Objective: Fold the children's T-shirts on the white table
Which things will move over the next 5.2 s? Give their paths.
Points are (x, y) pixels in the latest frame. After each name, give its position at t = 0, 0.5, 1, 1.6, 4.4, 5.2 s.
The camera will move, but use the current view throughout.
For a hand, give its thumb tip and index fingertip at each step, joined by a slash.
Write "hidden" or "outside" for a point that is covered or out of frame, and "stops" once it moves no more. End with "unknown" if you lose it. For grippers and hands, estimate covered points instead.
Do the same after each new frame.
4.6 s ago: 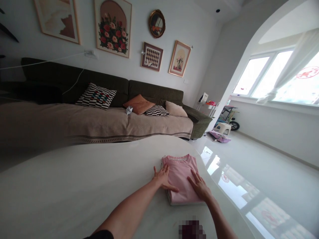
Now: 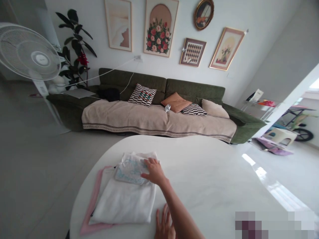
white T-shirt with pink print: hidden (143, 166) (144, 155) (181, 203) outside (193, 207)
white garment with blue print: (127, 193) (121, 201) (123, 195) (122, 192) stops
left hand: (173, 229)/(178, 215) (166, 234)/(172, 219) (141, 209)/(145, 197) (168, 211)/(168, 197) (171, 203)/(167, 192) (169, 227)/(167, 219)
right hand: (142, 174)/(143, 161) (146, 191)/(142, 192) (157, 153)/(155, 151) (213, 227)/(211, 214) outside outside

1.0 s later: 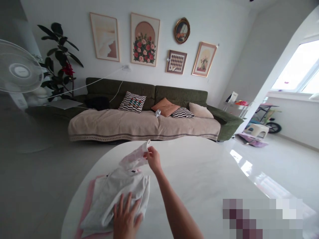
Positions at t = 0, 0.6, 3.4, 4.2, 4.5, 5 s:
white T-shirt with pink print: (136, 158) (173, 199) outside (184, 200) stops
left hand: (136, 213)/(139, 200) (162, 209)/(162, 197) (158, 190)/(155, 184) (163, 223)/(162, 216) outside (173, 191)/(171, 180)
right hand: (148, 155)/(146, 154) (203, 215)/(201, 205) (290, 222)/(275, 205) outside/(222, 234) outside (218, 213)/(219, 219)

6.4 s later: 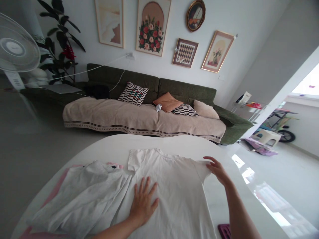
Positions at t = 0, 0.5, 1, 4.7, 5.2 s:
white T-shirt with pink print: (172, 196) (171, 196) (169, 195) (161, 210) (158, 220)
right hand: (205, 165)/(203, 160) (199, 168)/(196, 156) (205, 172)/(207, 161) outside/(141, 236) outside

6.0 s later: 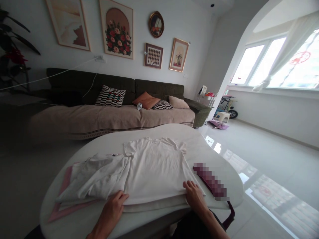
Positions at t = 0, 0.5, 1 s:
white T-shirt with pink print: (156, 171) (159, 164) (170, 138)
left hand: (119, 206)/(131, 199) (125, 185)/(128, 177) (96, 119)/(93, 114)
right hand: (190, 194)/(183, 190) (204, 174)/(200, 170) (263, 110)/(267, 102)

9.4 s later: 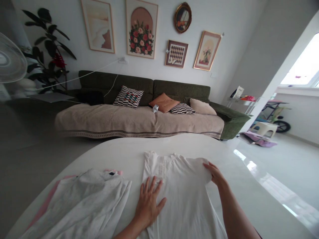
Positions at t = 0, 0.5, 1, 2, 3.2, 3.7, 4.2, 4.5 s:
white T-shirt with pink print: (179, 198) (181, 199) (169, 202) (169, 218) (166, 238) (166, 212) (166, 206) (168, 198)
right hand: (202, 165)/(201, 162) (201, 166)/(205, 158) (181, 165)/(176, 159) (188, 198)/(187, 188) outside/(176, 236) outside/(176, 230) unknown

